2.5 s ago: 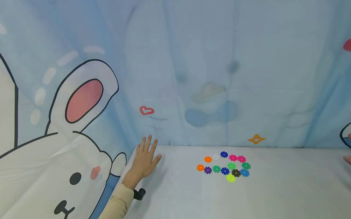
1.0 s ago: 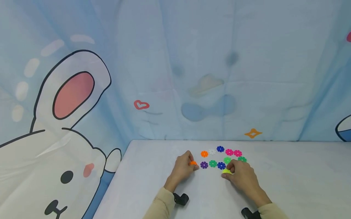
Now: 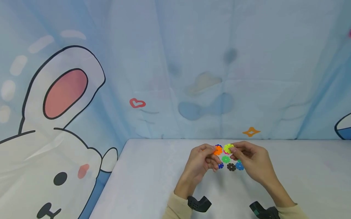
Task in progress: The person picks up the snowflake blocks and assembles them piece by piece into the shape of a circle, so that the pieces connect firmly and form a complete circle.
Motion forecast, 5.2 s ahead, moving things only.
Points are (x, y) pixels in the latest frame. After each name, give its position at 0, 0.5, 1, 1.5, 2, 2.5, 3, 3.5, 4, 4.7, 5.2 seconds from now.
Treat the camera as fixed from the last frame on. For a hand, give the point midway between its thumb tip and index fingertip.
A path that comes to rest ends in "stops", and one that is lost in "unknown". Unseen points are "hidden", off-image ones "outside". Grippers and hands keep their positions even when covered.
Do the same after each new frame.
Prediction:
yellow snowflake block: (228, 148) (228, 150) (228, 151) (226, 151) (226, 149) (220, 145) (221, 145) (221, 145) (224, 147) (226, 149) (224, 151)
brown snowflake block: (231, 167) (231, 167) (231, 167) (231, 167) (231, 167) (231, 167) (232, 166) (236, 146) (234, 146) (233, 148) (230, 148)
right hand: (238, 147) (238, 149) (241, 149) (238, 150) (235, 149) (237, 158) (239, 167) (246, 142) (245, 142) (243, 145) (241, 145)

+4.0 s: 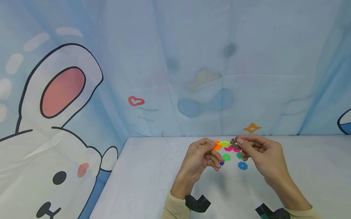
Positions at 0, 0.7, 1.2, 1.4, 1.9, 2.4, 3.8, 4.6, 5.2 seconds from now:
orange snowflake block: (217, 145) (219, 147) (217, 151) (216, 157) (216, 160) (218, 160) (221, 168) (213, 162) (216, 164)
yellow snowflake block: (224, 144) (226, 146) (224, 148) (223, 151) (219, 153) (218, 152) (224, 160) (212, 153) (216, 156)
brown snowflake block: (235, 143) (234, 144) (231, 145) (229, 148) (223, 147) (220, 146) (227, 154) (212, 147) (217, 149)
light blue snowflake block: (242, 165) (242, 165) (242, 165) (242, 165) (242, 165) (242, 165) (233, 150) (217, 143) (222, 143)
left hand: (225, 143) (228, 145) (230, 147) (232, 149) (228, 149) (227, 147) (234, 152) (223, 147) (225, 147)
right hand: (246, 138) (244, 141) (242, 142) (239, 144) (250, 155) (248, 164) (244, 148) (248, 144) (246, 161)

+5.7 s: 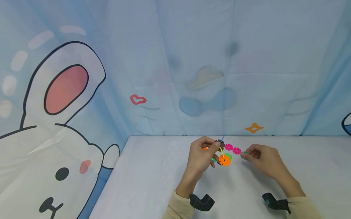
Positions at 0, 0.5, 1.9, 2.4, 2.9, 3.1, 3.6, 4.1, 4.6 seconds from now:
orange snowflake block: (224, 160) (238, 169) (237, 179) (245, 180) (244, 165) (241, 161) (241, 161) (244, 166) (248, 181)
yellow snowflake block: (222, 152) (233, 162) (234, 171) (239, 172) (234, 161) (232, 157) (232, 157) (235, 161) (239, 173)
brown snowflake block: (220, 145) (230, 155) (233, 163) (234, 166) (226, 158) (223, 155) (224, 154) (227, 158) (231, 167)
light blue snowflake block: (223, 139) (229, 147) (235, 156) (232, 157) (224, 150) (220, 148) (220, 148) (224, 151) (231, 159)
green snowflake block: (245, 153) (244, 141) (239, 148) (231, 148) (221, 142) (217, 141) (216, 140) (220, 142) (230, 149)
dark blue snowflake block: hidden hidden hidden hidden hidden hidden (228, 167) (232, 156) (238, 143)
left hand: (228, 144) (237, 152) (239, 160) (238, 156) (234, 146) (229, 142) (227, 142) (232, 143) (239, 152)
right hand: (251, 154) (252, 137) (248, 145) (241, 141) (242, 146) (231, 158) (230, 161) (238, 162) (249, 141)

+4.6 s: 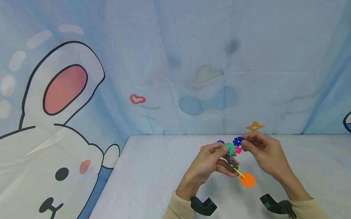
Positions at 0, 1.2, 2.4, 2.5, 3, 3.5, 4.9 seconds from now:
orange snowflake block: (248, 180) (243, 184) (222, 159) (223, 159) (225, 163) (229, 175) (231, 184)
yellow snowflake block: (239, 173) (234, 176) (214, 154) (215, 154) (216, 158) (221, 168) (223, 176)
brown snowflake block: (231, 166) (227, 169) (207, 152) (207, 152) (209, 154) (214, 162) (215, 169)
light blue snowflake block: (231, 159) (227, 161) (204, 146) (205, 146) (206, 148) (214, 154) (214, 160)
green snowflake block: (230, 148) (229, 154) (202, 139) (202, 139) (206, 141) (216, 147) (216, 152)
dark blue snowflake block: (238, 142) (233, 146) (203, 131) (203, 132) (207, 133) (219, 140) (219, 144)
purple snowflake block: hidden hidden (206, 164) (208, 164) (216, 151) (227, 134) (224, 140)
left hand: (239, 151) (239, 152) (211, 139) (212, 139) (216, 141) (224, 147) (226, 152)
right hand: (249, 140) (243, 143) (212, 159) (213, 159) (222, 153) (238, 131) (233, 136)

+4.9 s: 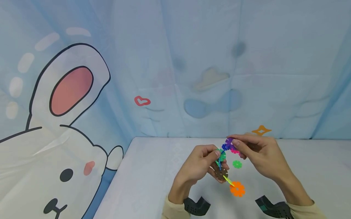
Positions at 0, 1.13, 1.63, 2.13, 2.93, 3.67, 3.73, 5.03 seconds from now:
orange snowflake block: (237, 189) (243, 160) (245, 164) (250, 175) (257, 188) (232, 162) (226, 158) (232, 164)
yellow snowflake block: (229, 181) (234, 160) (235, 165) (240, 173) (246, 184) (223, 163) (217, 159) (223, 165)
brown snowflake block: (221, 173) (225, 160) (226, 164) (231, 172) (235, 181) (215, 164) (209, 161) (214, 165)
light blue snowflake block: (219, 164) (219, 155) (220, 159) (224, 165) (229, 173) (207, 159) (202, 157) (207, 160)
green snowflake block: (222, 156) (213, 151) (212, 153) (217, 157) (221, 163) (200, 154) (195, 152) (200, 154)
dark blue snowflake block: (225, 148) (211, 144) (211, 145) (218, 149) (223, 155) (199, 146) (192, 145) (198, 146)
purple snowflake block: (230, 144) (210, 137) (212, 138) (220, 141) (225, 147) (199, 139) (193, 138) (200, 139)
light green snowflake block: (237, 164) (235, 163) (234, 152) (233, 140) (233, 142) (204, 133) (197, 131) (204, 133)
orange snowflake block: (207, 151) (207, 151) (207, 151) (207, 151) (207, 151) (207, 151) (207, 151) (218, 159)
left hand: (232, 156) (223, 144) (222, 140) (229, 144) (235, 148) (209, 140) (204, 138) (209, 139)
right hand: (239, 140) (238, 161) (245, 162) (243, 139) (244, 142) (232, 138) (231, 140) (225, 161)

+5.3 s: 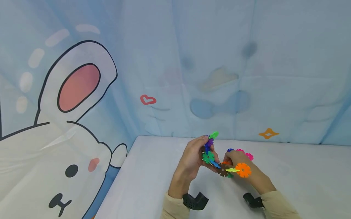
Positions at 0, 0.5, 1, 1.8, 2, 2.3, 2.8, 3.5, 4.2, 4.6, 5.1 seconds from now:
orange snowflake block: (243, 170) (250, 177) (253, 191) (253, 200) (255, 199) (254, 196) (264, 194) (243, 161) (246, 177) (248, 183) (249, 187)
yellow snowflake block: (233, 170) (238, 177) (241, 187) (240, 194) (242, 194) (241, 193) (252, 194) (235, 165) (237, 179) (237, 184) (239, 187)
brown snowflake block: (223, 170) (228, 175) (230, 184) (229, 190) (231, 190) (230, 188) (240, 193) (228, 168) (227, 179) (228, 183) (228, 185)
light blue snowflake block: (216, 164) (220, 169) (222, 175) (221, 181) (224, 181) (223, 180) (232, 187) (219, 166) (220, 174) (220, 177) (221, 180)
green snowflake block: (208, 158) (213, 160) (216, 166) (216, 170) (218, 170) (217, 171) (223, 179) (211, 163) (212, 169) (212, 171) (214, 174)
dark blue snowflake block: (207, 148) (213, 151) (216, 157) (217, 161) (218, 161) (217, 161) (221, 170) (205, 157) (208, 161) (210, 164) hidden
purple snowflake block: (210, 142) (216, 145) (220, 150) (222, 154) (223, 155) (222, 155) (219, 162) (201, 151) (208, 154) (210, 156) (213, 157)
light green snowflake block: (214, 136) (220, 138) (227, 142) (230, 148) (231, 149) (228, 149) (223, 153) (201, 143) (208, 145) (210, 148) (213, 150)
orange snowflake block: (227, 162) (246, 136) (240, 139) (241, 145) (240, 147) (238, 146) (228, 147) (203, 136) (213, 139) (215, 140) (217, 142)
green snowflake block: (230, 175) (230, 175) (230, 175) (230, 175) (230, 175) (230, 175) (230, 175) (232, 154) (233, 141) stops
left hand: (219, 142) (225, 145) (229, 149) (231, 154) (232, 154) (233, 154) (233, 151) (211, 137) (217, 139) (219, 140) (223, 141)
right hand: (232, 163) (253, 134) (249, 137) (249, 140) (247, 141) (244, 142) (240, 142) (232, 169) (240, 142) stops

